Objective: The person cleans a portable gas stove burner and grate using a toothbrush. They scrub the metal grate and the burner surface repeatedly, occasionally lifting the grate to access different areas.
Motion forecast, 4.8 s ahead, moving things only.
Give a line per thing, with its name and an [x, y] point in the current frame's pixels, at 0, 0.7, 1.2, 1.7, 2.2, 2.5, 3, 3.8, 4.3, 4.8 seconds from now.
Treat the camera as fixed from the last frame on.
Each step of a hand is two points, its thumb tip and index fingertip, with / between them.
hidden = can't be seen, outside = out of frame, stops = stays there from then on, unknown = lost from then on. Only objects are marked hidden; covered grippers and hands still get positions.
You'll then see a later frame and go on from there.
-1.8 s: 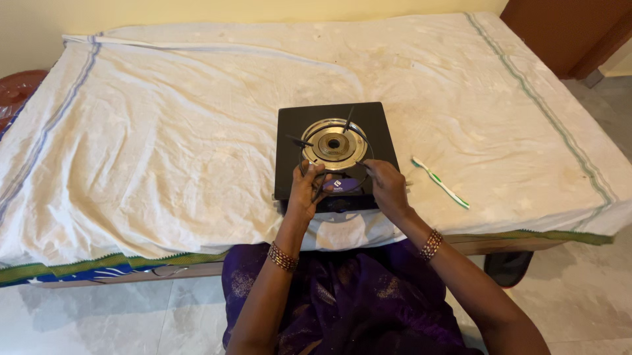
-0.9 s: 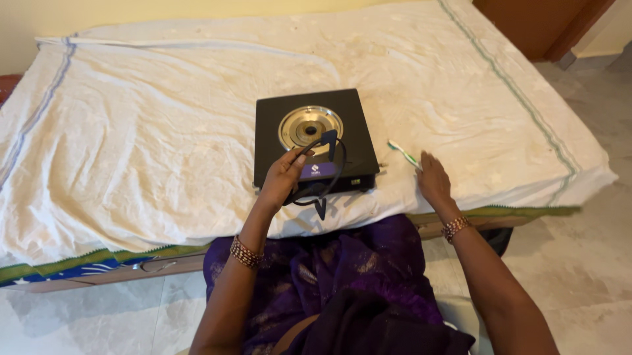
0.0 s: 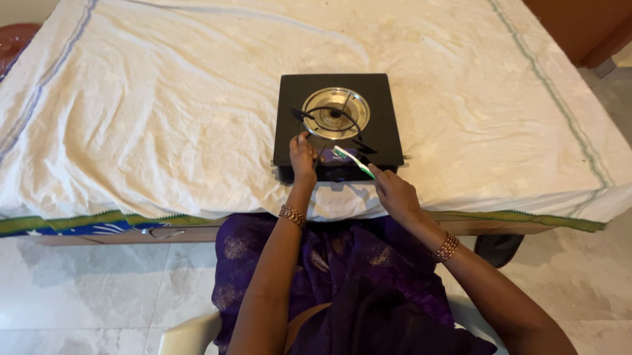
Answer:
green and white toothbrush: [361, 166] [373, 164] [372, 162] [372, 165] [370, 165] [334, 175] [368, 166] [337, 185] [360, 178] [381, 157]
right hand: [376, 182]/[372, 165] [378, 186]/[378, 162] [380, 188]/[381, 161] [377, 194]/[379, 164] [377, 193]/[372, 162] [343, 207]/[338, 174] [378, 196]/[370, 166] [330, 204]/[338, 178] [366, 204]/[361, 173] [386, 180]/[388, 151]

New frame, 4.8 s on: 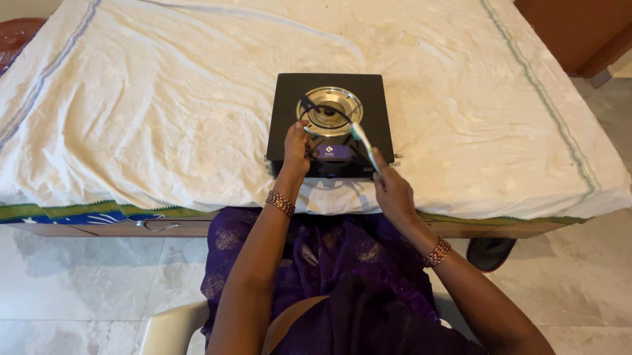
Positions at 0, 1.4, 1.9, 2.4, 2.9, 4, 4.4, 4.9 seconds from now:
black metal stove grate: [326, 126] [349, 187] [352, 196] [362, 143] [361, 138] [359, 141] [360, 144] [351, 141]
green and white toothbrush: [370, 154] [372, 166] [373, 167] [411, 124] [389, 137] [380, 144] [395, 136] [399, 132]
left hand: [298, 123]/[308, 124] [359, 181]/[362, 170] [350, 185]/[344, 199] [327, 127]/[339, 152] [330, 123]/[341, 146] [327, 121]/[338, 153] stops
right hand: [375, 176]/[376, 148] [381, 186]/[385, 167] [378, 185]/[387, 161] [412, 163]/[420, 126] [394, 166]/[393, 135] [384, 175]/[381, 145] [403, 162]/[404, 131] [403, 165]/[399, 134]

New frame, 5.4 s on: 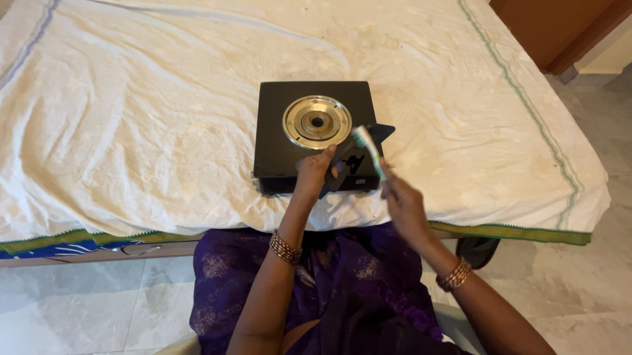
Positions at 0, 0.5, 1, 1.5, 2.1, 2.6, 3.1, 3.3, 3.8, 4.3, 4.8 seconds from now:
black metal stove grate: [352, 158] [354, 161] [375, 184] [391, 174] [352, 166] [349, 164] [340, 157] [340, 159] [335, 162] [343, 164] [352, 169]
green and white toothbrush: [376, 158] [409, 145] [424, 156] [390, 184] [354, 179] [352, 181] [368, 182] [347, 189] [390, 158] [379, 163] [380, 163]
left hand: [332, 144]/[335, 174] [333, 146]/[334, 177] [363, 182]/[353, 198] [352, 154]/[361, 177] [318, 145]/[322, 175] [311, 143]/[324, 159] [302, 140]/[313, 157] [303, 140]/[314, 160] [304, 141]/[306, 170] [310, 146]/[312, 174] [318, 152]/[317, 180]
right hand: [385, 189]/[378, 162] [404, 173]/[424, 142] [409, 172]/[414, 176] [392, 200]/[391, 179] [372, 207]/[365, 176] [366, 204]/[356, 176] [379, 203]/[370, 172] [367, 215]/[358, 185] [399, 187]/[391, 157] [385, 192]/[384, 159] [384, 196]/[383, 162]

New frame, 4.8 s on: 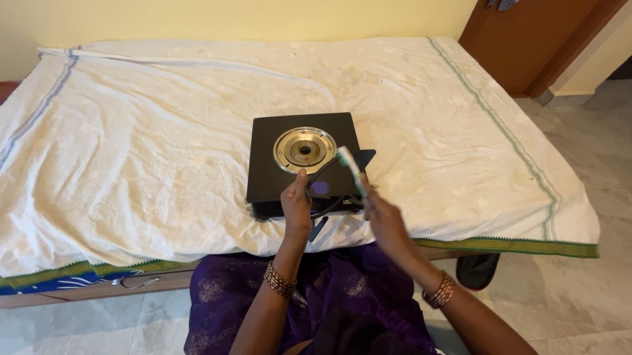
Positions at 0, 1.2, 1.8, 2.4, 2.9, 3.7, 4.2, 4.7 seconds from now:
black metal stove grate: [334, 184] [308, 183] [317, 158] [328, 158] [328, 159] [332, 163] stops
green and white toothbrush: [358, 177] [338, 138] [315, 123] [332, 171] [335, 174] [346, 157] [378, 150] [366, 167]
left hand: [301, 170]/[302, 196] [273, 185]/[283, 196] [303, 161]/[295, 160] [311, 162]/[297, 142] [319, 169]/[304, 148] [323, 172]/[312, 156] stops
right hand: [365, 208]/[361, 176] [335, 163]/[354, 168] [322, 139]/[332, 132] [339, 192]/[341, 160] [350, 193]/[336, 169] [360, 186]/[345, 159] [391, 176]/[378, 149] [382, 181]/[363, 166]

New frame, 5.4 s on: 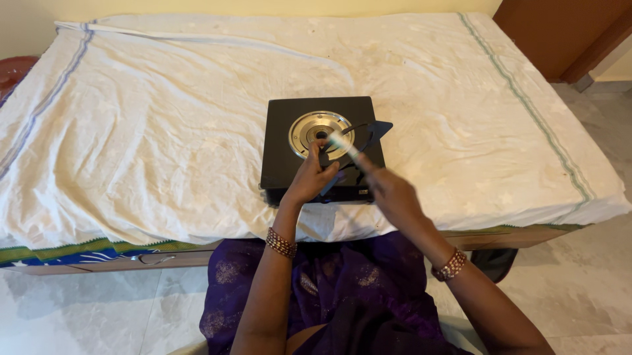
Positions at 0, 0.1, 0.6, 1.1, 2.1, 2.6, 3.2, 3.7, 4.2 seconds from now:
black metal stove grate: [349, 153] [348, 152] [349, 153] [347, 153] [340, 149] [342, 147] [339, 147] [336, 146] [334, 146]
green and white toothbrush: [354, 154] [345, 172] [372, 154] [372, 147] [393, 139] [396, 135] [361, 181] [383, 165] [398, 161]
left hand: [337, 163]/[325, 142] [336, 165]/[324, 143] [338, 165]/[327, 141] [336, 165]/[327, 146] [331, 163]/[323, 150] [330, 162]/[322, 150] [326, 160]/[318, 149] [326, 159]/[319, 149] [320, 157]/[314, 147]
right hand: [375, 186]/[357, 158] [367, 193]/[350, 166] [385, 180]/[373, 154] [386, 175]/[372, 144] [401, 169]/[391, 138] [400, 162]/[396, 132] [372, 186]/[361, 171] [394, 171]/[386, 154] [404, 174]/[394, 157]

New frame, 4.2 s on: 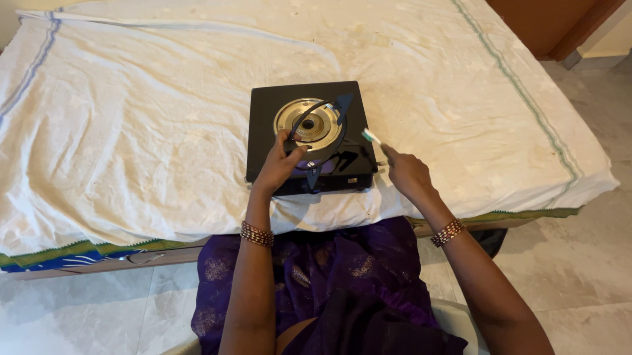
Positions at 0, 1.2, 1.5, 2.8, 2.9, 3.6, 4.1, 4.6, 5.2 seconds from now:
black metal stove grate: [319, 135] [328, 138] [325, 140] [323, 138] [323, 136] [334, 139] [327, 135] [354, 145] [353, 154]
green and white toothbrush: [385, 148] [370, 136] [353, 157] [322, 189] [330, 185] [336, 145] [409, 122] [410, 134] [409, 132]
left hand: [305, 148]/[298, 137] [315, 148]/[308, 137] [312, 150]/[306, 137] [314, 146]/[301, 130] [313, 147]/[305, 140] [322, 152]/[312, 136] [319, 149]/[309, 143] [332, 162]/[330, 154] [309, 152]/[335, 156]
right hand: [392, 162]/[381, 144] [387, 157]/[372, 139] [369, 169]/[354, 151] [325, 200]/[319, 178] [337, 194]/[326, 174] [355, 173]/[343, 146] [393, 142]/[401, 126] [399, 138]/[391, 131] [396, 137]/[390, 135]

